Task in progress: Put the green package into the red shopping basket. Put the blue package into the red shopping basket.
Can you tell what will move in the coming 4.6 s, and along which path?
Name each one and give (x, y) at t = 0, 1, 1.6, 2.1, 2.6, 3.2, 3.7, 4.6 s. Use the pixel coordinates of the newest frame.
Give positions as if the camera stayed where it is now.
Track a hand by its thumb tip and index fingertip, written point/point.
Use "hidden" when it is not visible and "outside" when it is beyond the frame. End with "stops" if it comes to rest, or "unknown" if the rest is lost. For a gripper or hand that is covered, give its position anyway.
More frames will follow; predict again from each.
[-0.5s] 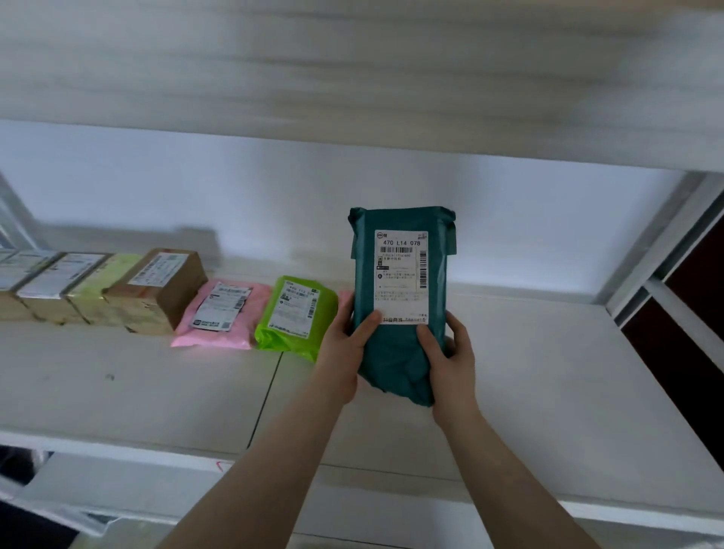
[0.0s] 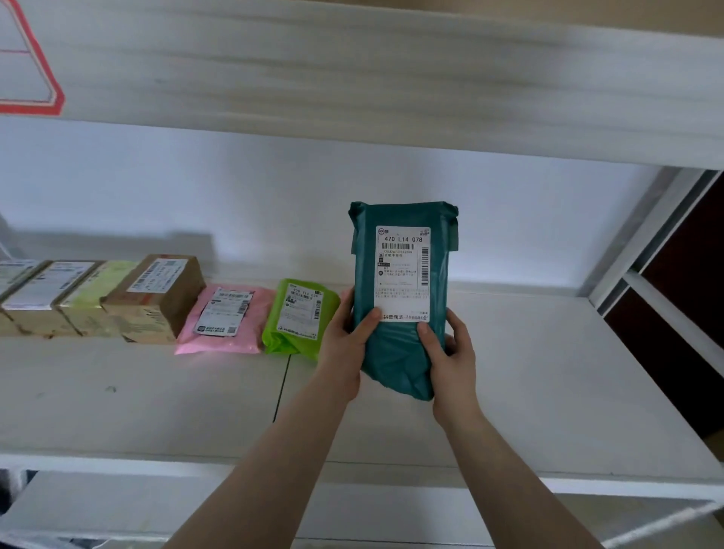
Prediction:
teal plastic mailer package with white label: (402, 297) outside hidden hidden hidden outside outside outside
left hand: (383, 309)/(368, 286) outside unknown
right hand: (420, 324)/(440, 307) outside unknown

